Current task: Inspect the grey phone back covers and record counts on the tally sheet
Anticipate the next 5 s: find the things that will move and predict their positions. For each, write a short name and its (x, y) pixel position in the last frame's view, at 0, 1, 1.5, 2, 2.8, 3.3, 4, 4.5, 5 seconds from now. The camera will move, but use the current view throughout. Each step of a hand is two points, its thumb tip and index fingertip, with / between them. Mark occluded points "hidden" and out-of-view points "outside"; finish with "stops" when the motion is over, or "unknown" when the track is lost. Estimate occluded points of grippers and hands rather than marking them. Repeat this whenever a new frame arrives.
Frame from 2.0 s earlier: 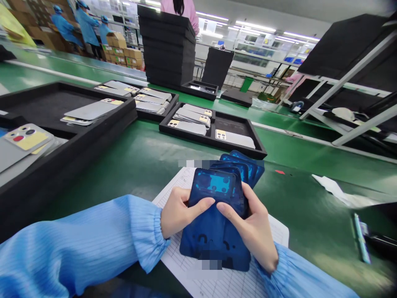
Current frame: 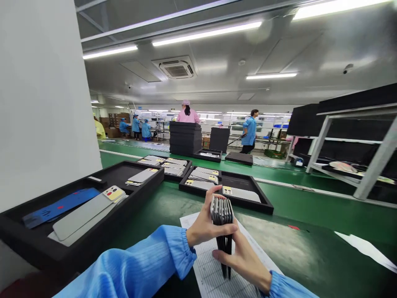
stack of grey phone back covers with blue insides: (223, 228) (231, 220) (233, 221) (233, 222) (234, 222) (218, 225) (208, 248) (204, 202) (224, 207)
left hand: (240, 232)/(223, 188) (241, 249)/(234, 194) (232, 218)/(240, 194) (231, 217)/(239, 194) (235, 223)/(241, 197) (218, 188)/(224, 196) (223, 199)/(230, 218) (213, 193)/(208, 177) (225, 226)/(221, 188)
right hand: (214, 244)/(223, 205) (216, 245)/(212, 227) (215, 239)/(217, 218) (215, 241)/(218, 218) (215, 241)/(218, 224) (220, 244)/(222, 205) (229, 237)/(213, 209) (205, 183)/(206, 182) (204, 182)/(205, 181)

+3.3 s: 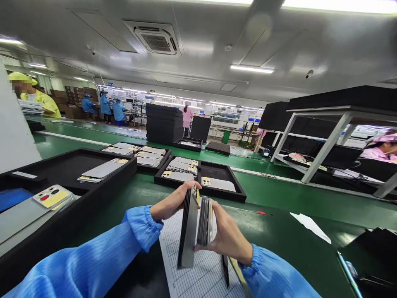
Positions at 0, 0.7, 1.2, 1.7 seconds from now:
stack of grey phone back covers with blue insides: (195, 225) (182, 252) (180, 200) (202, 204)
left hand: (196, 185)/(202, 192) (201, 196)/(207, 214) (191, 190)/(186, 172) (201, 224)/(200, 183)
right hand: (196, 245)/(200, 203) (205, 233)/(190, 208) (183, 175)/(184, 174) (183, 174)/(184, 173)

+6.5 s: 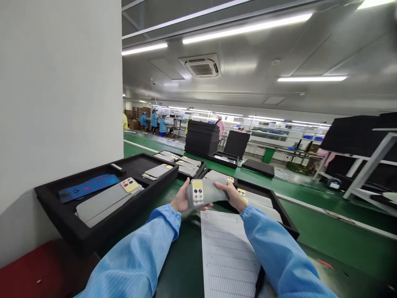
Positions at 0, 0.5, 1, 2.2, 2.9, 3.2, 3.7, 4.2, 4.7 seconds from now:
stack of grey phone back covers with blue insides: (207, 192) (223, 184) (217, 182) (220, 179) stops
left hand: (192, 180)/(206, 190) (181, 182)/(187, 183) (181, 180)/(186, 182) (189, 187)/(192, 187) (205, 195)/(205, 195) (206, 195)/(205, 195) (206, 195)/(205, 196) (206, 198)/(206, 199) (207, 202)/(206, 204)
right hand: (215, 182)/(215, 183) (227, 181)/(228, 182) (219, 183)/(219, 182) (254, 186)/(253, 185) (265, 195)/(266, 195) (265, 195)/(266, 195) (260, 201)/(259, 196) stops

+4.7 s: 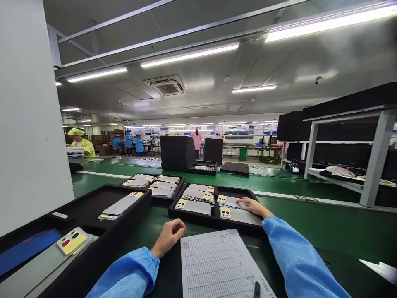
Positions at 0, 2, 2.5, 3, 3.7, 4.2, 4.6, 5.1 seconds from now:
left hand: (183, 229)/(184, 232) (214, 197)/(212, 194) unknown

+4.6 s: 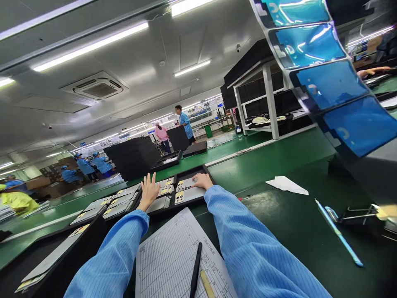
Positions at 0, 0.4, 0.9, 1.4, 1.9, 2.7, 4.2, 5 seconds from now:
left hand: (161, 183)/(157, 174) (156, 200)/(152, 196) (157, 199)/(152, 195) (159, 193)/(155, 186) (164, 196)/(162, 194) (133, 204)/(126, 201) (165, 194)/(164, 191) (164, 193)/(162, 191)

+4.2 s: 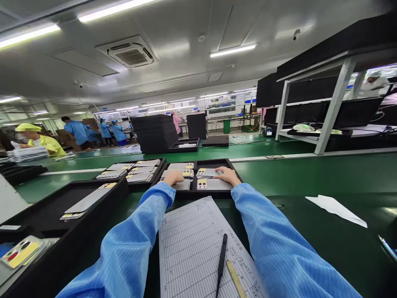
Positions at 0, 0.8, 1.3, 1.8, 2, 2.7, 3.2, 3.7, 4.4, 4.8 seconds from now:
black tweezers: (221, 262) (221, 262) (221, 262) (221, 262) (221, 262) (221, 262) (221, 262) (221, 262) (229, 230) (210, 232)
left hand: (185, 177)/(183, 174) (182, 175)/(180, 173) (185, 173)/(183, 169) (216, 186)/(216, 181) (212, 185)/(211, 182) (213, 186)/(211, 183) (212, 185)/(211, 182) (211, 183)/(210, 180) (211, 180)/(211, 177) (222, 217)/(230, 203)
right hand: (215, 175)/(216, 172) (215, 174)/(216, 171) (215, 175)/(216, 171) (215, 175)/(216, 171) (215, 176)/(216, 172) (219, 174)/(218, 171) (219, 173)/(218, 169) (227, 206)/(212, 192) (248, 241)/(240, 235) outside/(227, 291)

